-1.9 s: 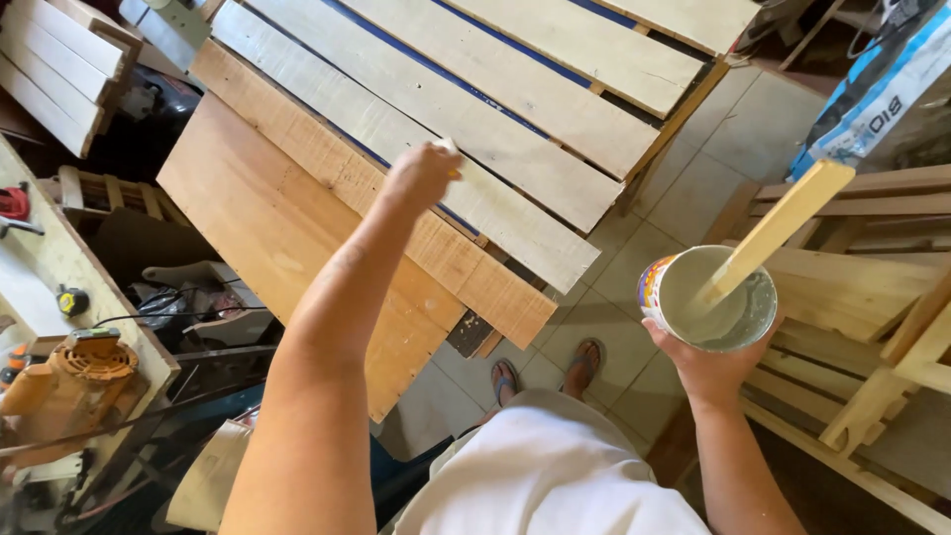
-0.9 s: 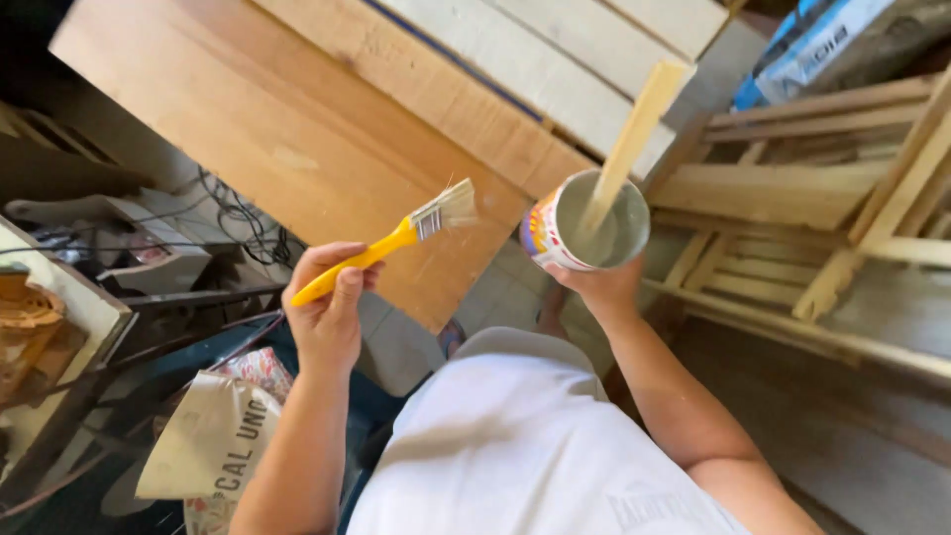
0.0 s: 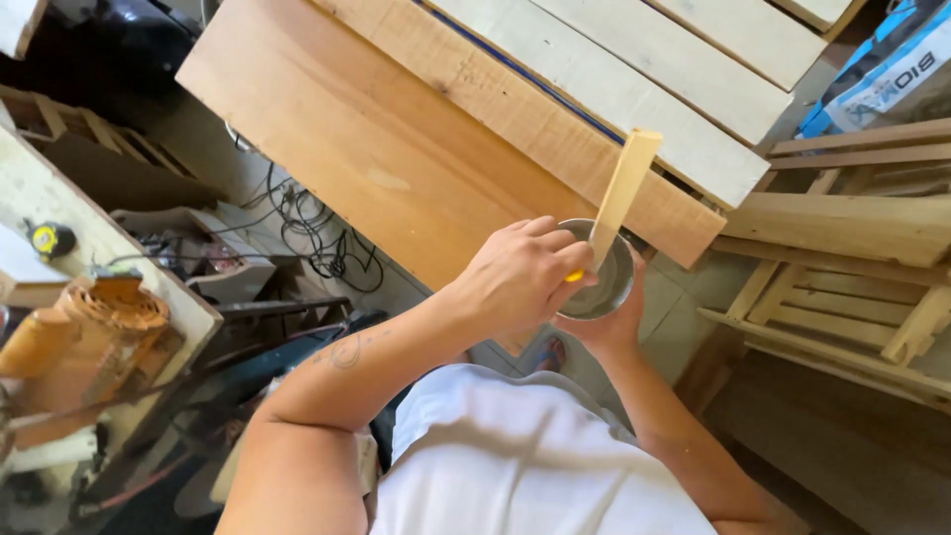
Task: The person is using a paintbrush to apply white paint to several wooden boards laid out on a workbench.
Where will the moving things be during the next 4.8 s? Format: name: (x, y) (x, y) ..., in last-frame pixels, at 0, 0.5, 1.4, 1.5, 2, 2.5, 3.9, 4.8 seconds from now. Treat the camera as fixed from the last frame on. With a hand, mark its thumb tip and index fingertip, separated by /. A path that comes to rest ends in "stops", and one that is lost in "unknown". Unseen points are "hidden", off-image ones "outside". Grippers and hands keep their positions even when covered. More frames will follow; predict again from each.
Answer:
yellow-handled paintbrush: (576, 275) (427, 153) (382, 33) (374, 38) (478, 129) (394, 26) (395, 68) (401, 56)
paint can with wooden stir stick: (593, 272) (497, 224) (513, 153) (515, 161) (536, 219) (557, 252) (524, 232) (493, 158)
left hand: (588, 278)/(577, 273) (418, 121)/(416, 135) (354, 2)/(356, 16) (357, 15)/(357, 25) (480, 147)/(471, 148) (395, 45)/(407, 47) (393, 50)/(384, 45) (386, 4)/(383, 22)
right hand: (631, 256)/(595, 250) (463, 249)/(528, 208) (464, 169)/(535, 141) (460, 174)/(534, 151) (485, 215)/(563, 197) (508, 255)/(605, 248) (479, 246)/(547, 226) (421, 167)/(498, 142)

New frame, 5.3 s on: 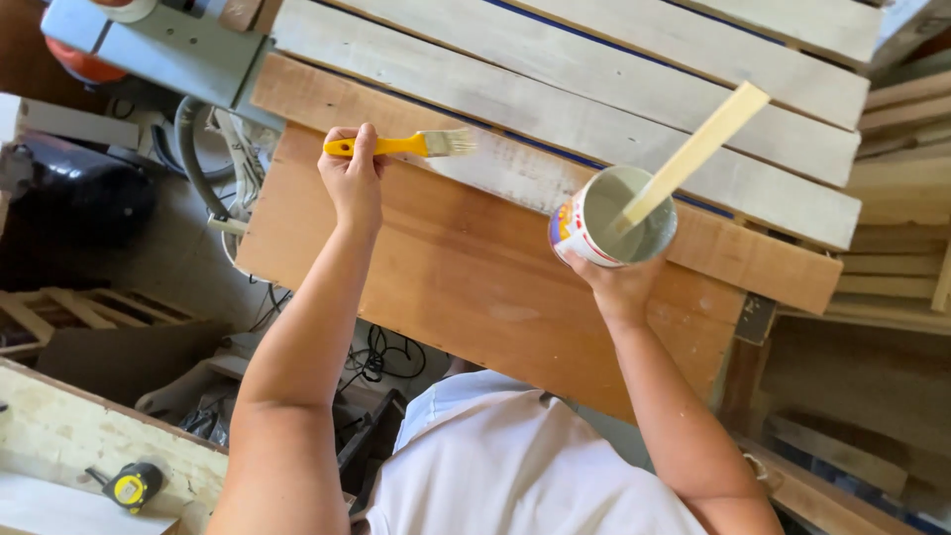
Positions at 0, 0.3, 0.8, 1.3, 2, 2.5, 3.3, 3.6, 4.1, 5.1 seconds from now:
yellow-handled paintbrush: (401, 146) (304, 119) (406, 155) (491, 187) (502, 135) (480, 136) (580, 156) (457, 124) (583, 191) (461, 188)
paint can with wooden stir stick: (614, 220) (618, 246) (631, 275) (632, 273) (665, 299) (666, 301) (698, 321) (724, 341) (741, 339) (732, 348)
left hand: (367, 125)/(369, 138) (288, 105)/(287, 121) (394, 142)/(387, 141) (491, 187)/(486, 184) (507, 120)/(491, 122) (468, 142)/(486, 135) (589, 163)/(578, 161) (459, 107)/(452, 103) (569, 194)/(576, 184) (462, 204)/(470, 194)
right hand: (557, 248)/(629, 202) (571, 272)/(644, 231) (577, 298)/(635, 259) (582, 296)/(646, 258) (614, 315)/(710, 278) (615, 322)/(719, 286) (643, 338)/(723, 305) (668, 359)/(756, 328) (682, 358)/(777, 324) (685, 365)/(768, 329)

